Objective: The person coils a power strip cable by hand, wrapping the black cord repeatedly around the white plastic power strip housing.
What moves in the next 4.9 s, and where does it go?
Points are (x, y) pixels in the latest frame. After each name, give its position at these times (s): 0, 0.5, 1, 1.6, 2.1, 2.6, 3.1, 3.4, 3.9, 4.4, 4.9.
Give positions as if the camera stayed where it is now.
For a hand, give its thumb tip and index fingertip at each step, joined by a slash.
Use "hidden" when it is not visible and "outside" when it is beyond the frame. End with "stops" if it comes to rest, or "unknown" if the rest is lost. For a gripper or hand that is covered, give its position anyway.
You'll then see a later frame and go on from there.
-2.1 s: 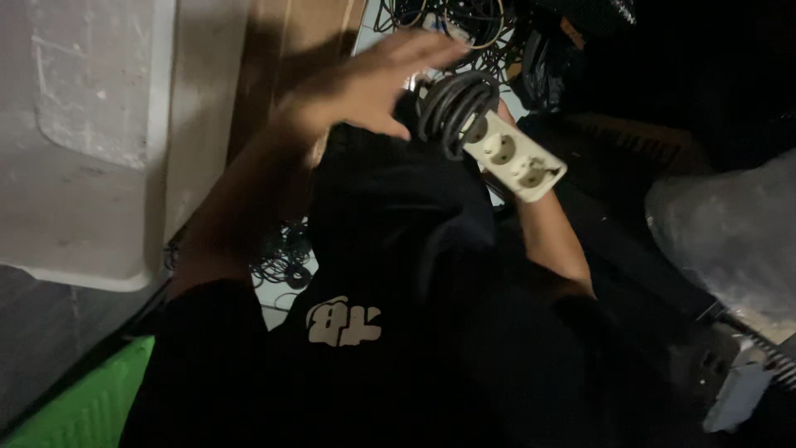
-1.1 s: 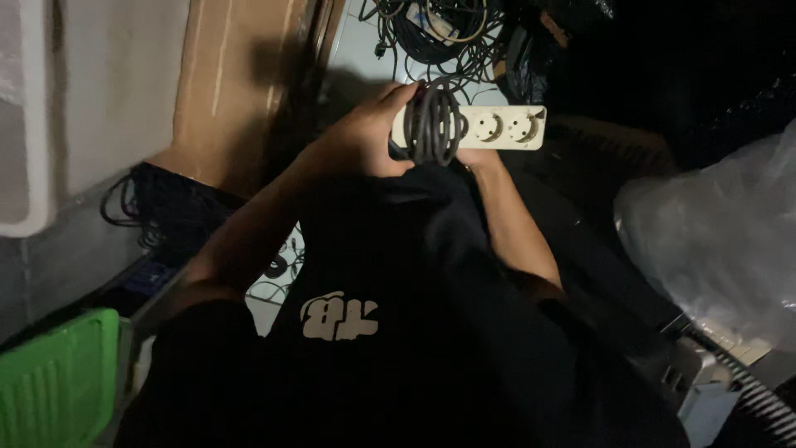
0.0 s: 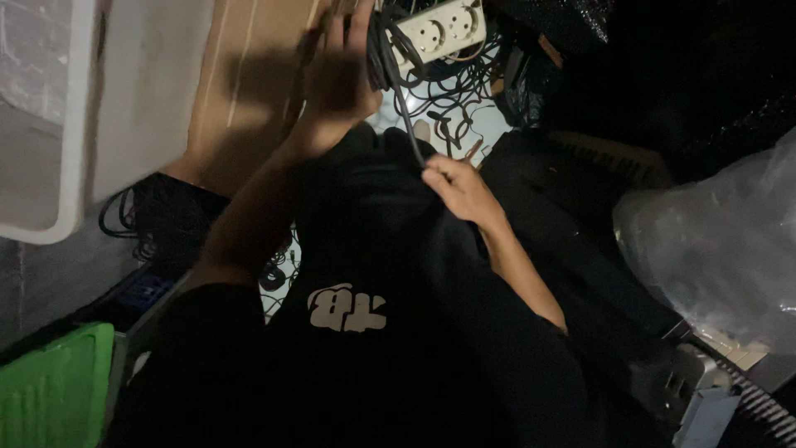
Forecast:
white power strip with black cord: (408, 42) (418, 43) (424, 58) (415, 91) (425, 34) (406, 113) (427, 69) (409, 40) (361, 46) (398, 150) (418, 117)
left hand: (372, 69)/outside (403, 71)/(402, 17) (407, 100)/(395, 14) (382, 120)/(400, 49) (418, 74)/outside (369, 121)/(407, 47) (392, 79)/(391, 43) (401, 74)/(376, 25) (385, 161)/(362, 81) (366, 174)/(388, 109) (374, 81)/(381, 71)
right hand: (426, 172)/(430, 185) (409, 171)/(434, 172) (403, 128)/(407, 117) (462, 128)/(458, 147) (441, 163)/(435, 178) (425, 78)/(453, 73) (433, 128)/(427, 121) (396, 134)/(392, 144) (439, 105)/(433, 103) (522, 13)/(522, 16) (386, 209)/(414, 209)

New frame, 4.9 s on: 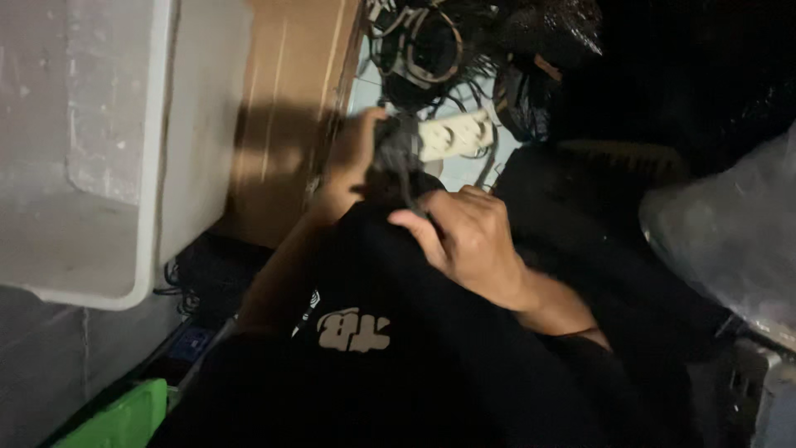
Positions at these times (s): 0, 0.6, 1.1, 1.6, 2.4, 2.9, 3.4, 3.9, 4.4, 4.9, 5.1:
white power strip with black cord: (418, 141) (412, 136) (372, 190) (374, 74) (398, 109) (377, 122) (362, 171) (346, 65) (415, 201) (411, 129) (412, 118)
left hand: (378, 116)/(384, 107) (392, 176)/(355, 100) (359, 210)/(350, 161) (357, 94)/(335, 59) (370, 125)/(366, 79) (338, 145)/(319, 97) (345, 170)/(337, 138) (353, 102)/(340, 71) (366, 215)/(388, 165) (381, 135)/(370, 115) (388, 135)/(374, 108)
right hand: (392, 223)/(419, 222) (444, 143)/(434, 137) (407, 171)/(439, 192) (448, 177)/(445, 181) (415, 134)/(420, 130) (441, 147)/(443, 163) (557, 72)/(579, 106) (460, 214)/(464, 230) (447, 128)/(459, 131) (443, 193)/(429, 191) (414, 221)/(394, 218)

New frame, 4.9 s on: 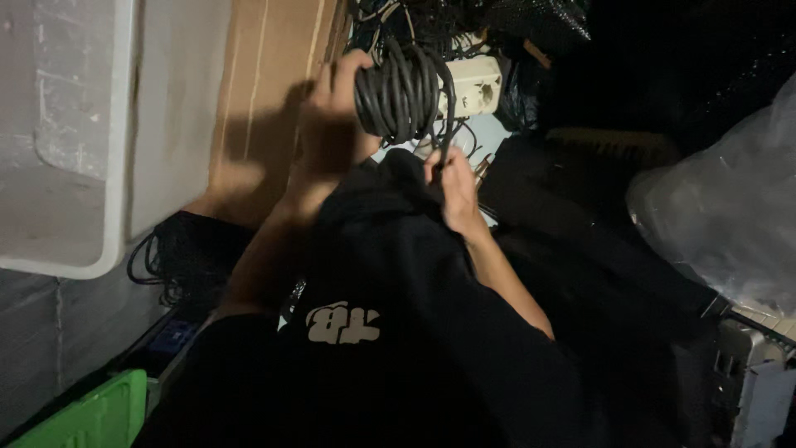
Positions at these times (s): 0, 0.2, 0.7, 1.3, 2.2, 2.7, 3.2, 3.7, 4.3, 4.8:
white power strip with black cord: (413, 95) (415, 82) (424, 173) (409, 149) outside (418, 14) (406, 33) (428, 115) (406, 92) (415, 165)
left hand: (383, 98)/(372, 76) (391, 95)/(377, 65) (400, 186)/(410, 140) (370, 157)/(382, 112) (350, 13)/outside (392, 69)/outside (383, 78)/(358, 3) (399, 172)/(407, 86) (353, 116)/(368, 58) (398, 181)/(402, 135)
right hand: (445, 163)/(431, 162) (415, 192)/(395, 192) (445, 140)/(456, 129) (458, 102)/(455, 91) (444, 191)/(445, 195) (478, 230)/(484, 208) (443, 149)/(430, 150) (446, 156)/(442, 167) (453, 127)/(463, 139) (472, 104)/(477, 114)

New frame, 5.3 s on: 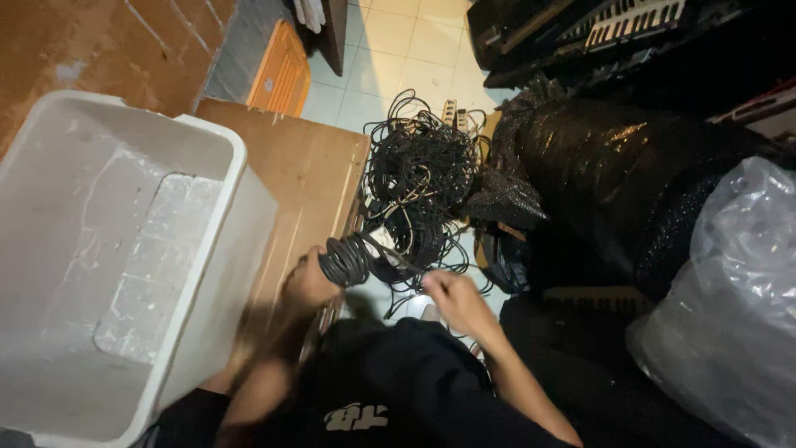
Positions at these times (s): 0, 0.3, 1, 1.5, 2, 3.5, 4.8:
white power strip with black cord: (353, 258) (364, 217) (372, 245) (406, 289) (371, 235) (342, 226) (376, 278)
left hand: (347, 278)/(326, 245) (363, 246)/(331, 215) (348, 256)/(336, 235) (385, 299)/(366, 255) (364, 253)/(340, 226) (352, 287)/(320, 247) (354, 301)/(340, 264)
right hand: (428, 275)/(435, 296) (433, 314)/(432, 318) (410, 279)/(413, 271) (436, 267)/(433, 271) (420, 290)/(406, 290) (416, 253)/(389, 264) (415, 311)/(414, 315)

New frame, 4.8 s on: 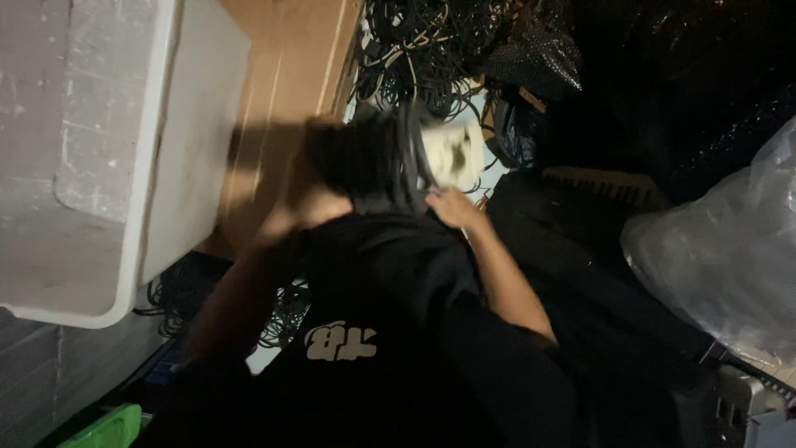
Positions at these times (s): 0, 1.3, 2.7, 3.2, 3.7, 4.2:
white power strip with black cord: (388, 159) (385, 167) (405, 124) (394, 113) (367, 92) (404, 214)
left hand: (362, 188)/(350, 143) (349, 183)/(358, 143) (371, 156)/(342, 115) (369, 149)/(314, 107) (350, 129)/(297, 95) (369, 213)/(368, 177)
right hand: (426, 198)/(423, 201) (439, 127)/(460, 133) (449, 201)/(452, 188) (446, 169)/(459, 157) (458, 181)/(444, 184) (473, 124)/(475, 130)

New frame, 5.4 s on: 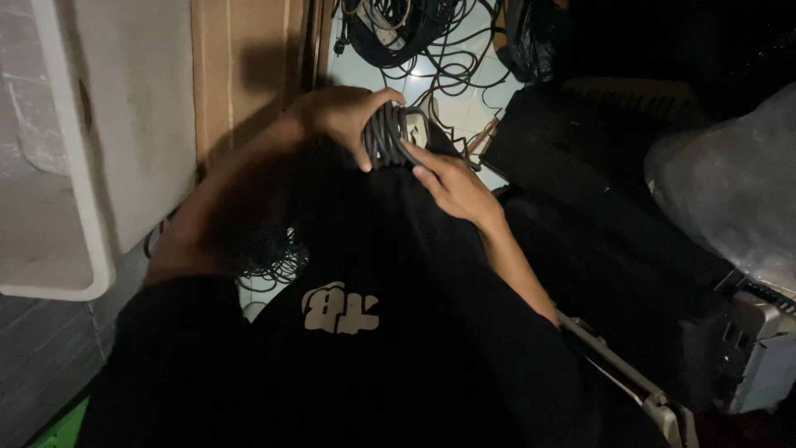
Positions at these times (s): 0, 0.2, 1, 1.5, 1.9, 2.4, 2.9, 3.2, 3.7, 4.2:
white power strip with black cord: (388, 137) (376, 140) (368, 115) (421, 173) (391, 147) (393, 121) (423, 88) (473, 115) (460, 150) (473, 124)
left hand: (364, 168)/(399, 108) (385, 150)/(390, 127) (344, 146)/(342, 79) (358, 196)/(409, 124) (349, 167)/(377, 126) (356, 137)/(368, 83) (404, 104)/(404, 57) (452, 144)/(426, 98) (423, 164)/(414, 92) (433, 126)/(396, 125)
right hand: (417, 170)/(406, 140) (420, 148)/(415, 116) (416, 116)/(408, 108) (434, 100)/(443, 87) (447, 143)/(435, 149) (429, 104)/(437, 68) (515, 90)/(477, 7) (501, 91)/(459, 46) (486, 114)/(450, 109) (514, 102)/(486, 85)

